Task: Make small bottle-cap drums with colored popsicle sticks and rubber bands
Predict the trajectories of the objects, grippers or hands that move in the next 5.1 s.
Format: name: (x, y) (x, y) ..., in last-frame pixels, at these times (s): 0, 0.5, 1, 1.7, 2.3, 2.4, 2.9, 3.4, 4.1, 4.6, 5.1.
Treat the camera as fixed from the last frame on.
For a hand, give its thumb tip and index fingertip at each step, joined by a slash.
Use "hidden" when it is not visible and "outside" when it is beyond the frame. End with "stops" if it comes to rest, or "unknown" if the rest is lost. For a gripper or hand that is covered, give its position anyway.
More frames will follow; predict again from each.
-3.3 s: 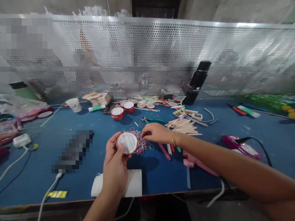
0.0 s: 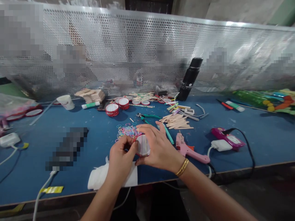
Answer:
red bottle-cap drum with white top: (143, 145) (140, 141) (134, 138) (135, 139) (142, 143) (141, 143) (143, 144) (142, 142) (141, 148) (147, 147) (147, 148)
left hand: (137, 142)/(134, 148) (133, 140)/(129, 144) (130, 138)/(125, 142) (130, 138)/(126, 142) (133, 141)/(130, 138) (133, 141)/(131, 138) (136, 141)/(136, 137) (134, 138)/(133, 136) (132, 138)/(133, 136) (138, 141)/(136, 138) (139, 141)/(137, 139)
right hand: (132, 163)/(136, 132) (133, 155)/(141, 130) (137, 159)/(134, 160) (143, 151)/(139, 152) (151, 143)/(148, 130) (151, 144)/(147, 132) (151, 144)/(146, 132) (140, 153)/(148, 130) (143, 158)/(139, 135) (150, 156)/(145, 134) (152, 156)/(147, 134)

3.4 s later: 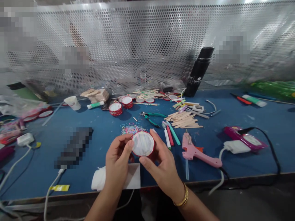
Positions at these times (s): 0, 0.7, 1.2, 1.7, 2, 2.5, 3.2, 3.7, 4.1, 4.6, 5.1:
red bottle-cap drum with white top: (143, 144) (141, 150) (148, 150) (148, 151) (146, 151) (145, 141) (149, 140) (148, 140) (142, 141) (143, 146) (143, 152)
left hand: (133, 140)/(133, 137) (131, 141)/(133, 137) (138, 143)/(137, 139) (139, 143)/(137, 141) (135, 140)/(136, 139) (136, 143)/(135, 132) (145, 148)/(142, 132) (144, 148)/(142, 131) (137, 142)/(136, 135) (136, 142)/(136, 132) (136, 142)/(141, 140)
right hand: (141, 156)/(150, 130) (142, 163)/(140, 136) (150, 160)/(147, 135) (152, 161)/(148, 135) (149, 161)/(148, 135) (151, 149)/(151, 130) (154, 147)/(154, 130) (153, 148)/(153, 129) (148, 150)/(149, 130) (145, 158)/(148, 133) (152, 149)/(147, 140)

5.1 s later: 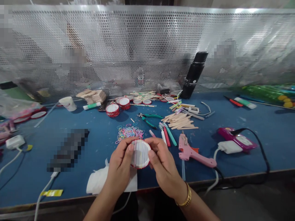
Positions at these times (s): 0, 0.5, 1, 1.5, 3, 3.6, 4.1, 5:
red bottle-cap drum with white top: (140, 154) (141, 157) (140, 159) (140, 159) (138, 155) (136, 152) (135, 153) (136, 149)
left hand: (133, 143)/(138, 141) (133, 145)/(139, 144) (131, 146)/(138, 145) (131, 146)/(138, 145) (128, 143)/(134, 142) (125, 144)/(131, 140) (124, 144)/(131, 140) (136, 157)/(131, 136)
right hand: (150, 150)/(144, 142) (151, 144)/(145, 145) (150, 143)/(145, 146) (149, 143)/(145, 147) (146, 146)/(141, 139) (139, 166)/(139, 139) (139, 165)/(138, 138) (146, 160)/(149, 132)

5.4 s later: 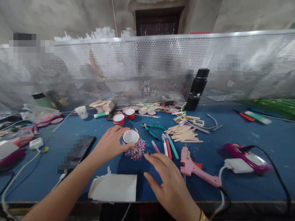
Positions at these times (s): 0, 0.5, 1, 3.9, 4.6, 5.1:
red bottle-cap drum with white top: (131, 138) (131, 129) hidden (131, 129) stops
left hand: (133, 143)/(131, 131) (134, 133)/(130, 126) (145, 127)/(145, 124) unknown
right hand: (148, 172)/(145, 156) (159, 160)/(156, 153) (156, 160)/(155, 151) unknown

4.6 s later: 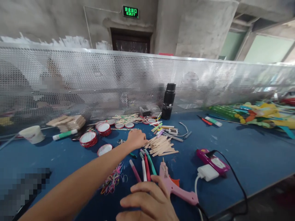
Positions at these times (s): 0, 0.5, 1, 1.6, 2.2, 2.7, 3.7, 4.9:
wooden popsicle stick: hidden hidden hidden (142, 136) (107, 214) (97, 195) (100, 197) (103, 197)
teal-handled pliers: (129, 152) (129, 152) (129, 152) (129, 152) (129, 152) (129, 152) (126, 146) (128, 138)
left hand: (147, 141)/(145, 137) (147, 142)/(145, 137) (148, 144)/(147, 139) (133, 144)/(134, 146) outside (92, 206)/(100, 214) (106, 194)/(105, 205) (108, 195)/(104, 208)
right hand: outside/(118, 220) outside/(120, 217) outside outside (99, 212)/(98, 220) (115, 195)/(113, 184) (128, 150)/(129, 144) (147, 181)/(148, 178)

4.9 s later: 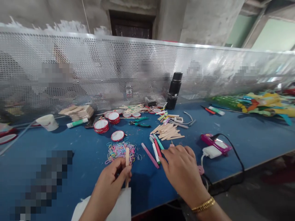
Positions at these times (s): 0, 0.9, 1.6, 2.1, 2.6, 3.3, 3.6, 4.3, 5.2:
wooden popsicle stick: (127, 166) (128, 166) (128, 166) (119, 162) (120, 163) (126, 169) (128, 169) (128, 171) (130, 172)
pink marker: (150, 155) (150, 155) (149, 153) (152, 150) (146, 152) (138, 158) (140, 156) (149, 168) (144, 173)
white marker with green end: (155, 151) (155, 151) (150, 148) (148, 149) (146, 148) (141, 147) stops
red marker: (158, 149) (158, 149) (152, 148) (152, 149) stops
teal marker: (159, 143) (159, 143) (153, 145) (152, 144) (151, 147) stops
left hand: (131, 164)/(128, 174) (132, 166)/(130, 174) (131, 166)/(130, 175) (123, 160)/(125, 170) (125, 161)/(126, 164) (132, 168)/(134, 175) (132, 167)/(133, 180) (132, 169)/(133, 172) (133, 171)/(130, 179)
right hand: (161, 155)/(161, 154) (151, 158)/(150, 147) (154, 158)/(155, 160) (155, 156)/(156, 159) (151, 166)/(146, 162) (129, 163)/(134, 158) (132, 160)/(138, 156) (142, 162)/(142, 164) (138, 168)/(136, 169)

